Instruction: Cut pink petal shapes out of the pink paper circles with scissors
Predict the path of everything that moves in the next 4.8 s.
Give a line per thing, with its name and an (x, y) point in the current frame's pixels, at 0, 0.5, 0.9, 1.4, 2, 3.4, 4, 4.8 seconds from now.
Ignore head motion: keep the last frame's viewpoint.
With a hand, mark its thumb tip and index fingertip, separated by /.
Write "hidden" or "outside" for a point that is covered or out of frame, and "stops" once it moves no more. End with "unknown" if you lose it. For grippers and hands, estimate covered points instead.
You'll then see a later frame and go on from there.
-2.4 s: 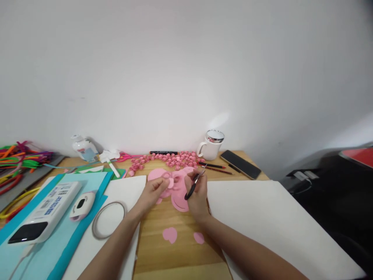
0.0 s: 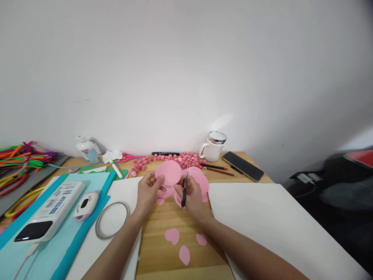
black-handled scissors: (185, 190) (178, 195) (177, 198) (179, 196) (178, 196) (180, 195) stops
pink paper circle: (168, 173) (154, 169) (164, 173) (163, 175) (162, 175) (163, 174) (164, 176) (165, 172)
left hand: (165, 176)/(162, 176) (163, 175)/(166, 187) (171, 181)/(170, 194) (171, 183)/(167, 197) (172, 182)/(166, 196) (173, 183)/(166, 198) (172, 184)/(165, 198) (171, 181)/(165, 200)
right hand: (176, 186)/(180, 183) (167, 196)/(170, 192) (165, 201)/(171, 196) (165, 200)/(172, 195) (166, 200)/(171, 196) (169, 197)/(174, 195) (167, 199)/(173, 193) (169, 194)/(174, 194)

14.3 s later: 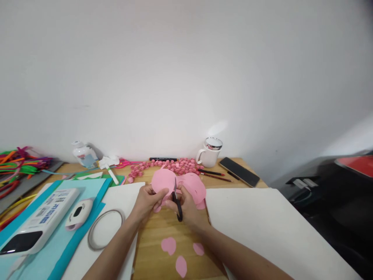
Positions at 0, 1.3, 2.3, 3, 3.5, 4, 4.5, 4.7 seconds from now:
left hand: (170, 189)/(158, 204) (167, 188)/(161, 197) (169, 189)/(159, 200) (165, 185)/(160, 194) (165, 185)/(155, 199) (166, 184)/(164, 198) (170, 190)/(162, 204) (170, 191)/(161, 206)
right hand: (163, 205)/(174, 194) (165, 201)/(170, 193) (164, 202)/(174, 195) (166, 199)/(171, 191) (162, 205)/(168, 194) (161, 206)/(165, 197) (162, 206)/(171, 192) (162, 206)/(171, 194)

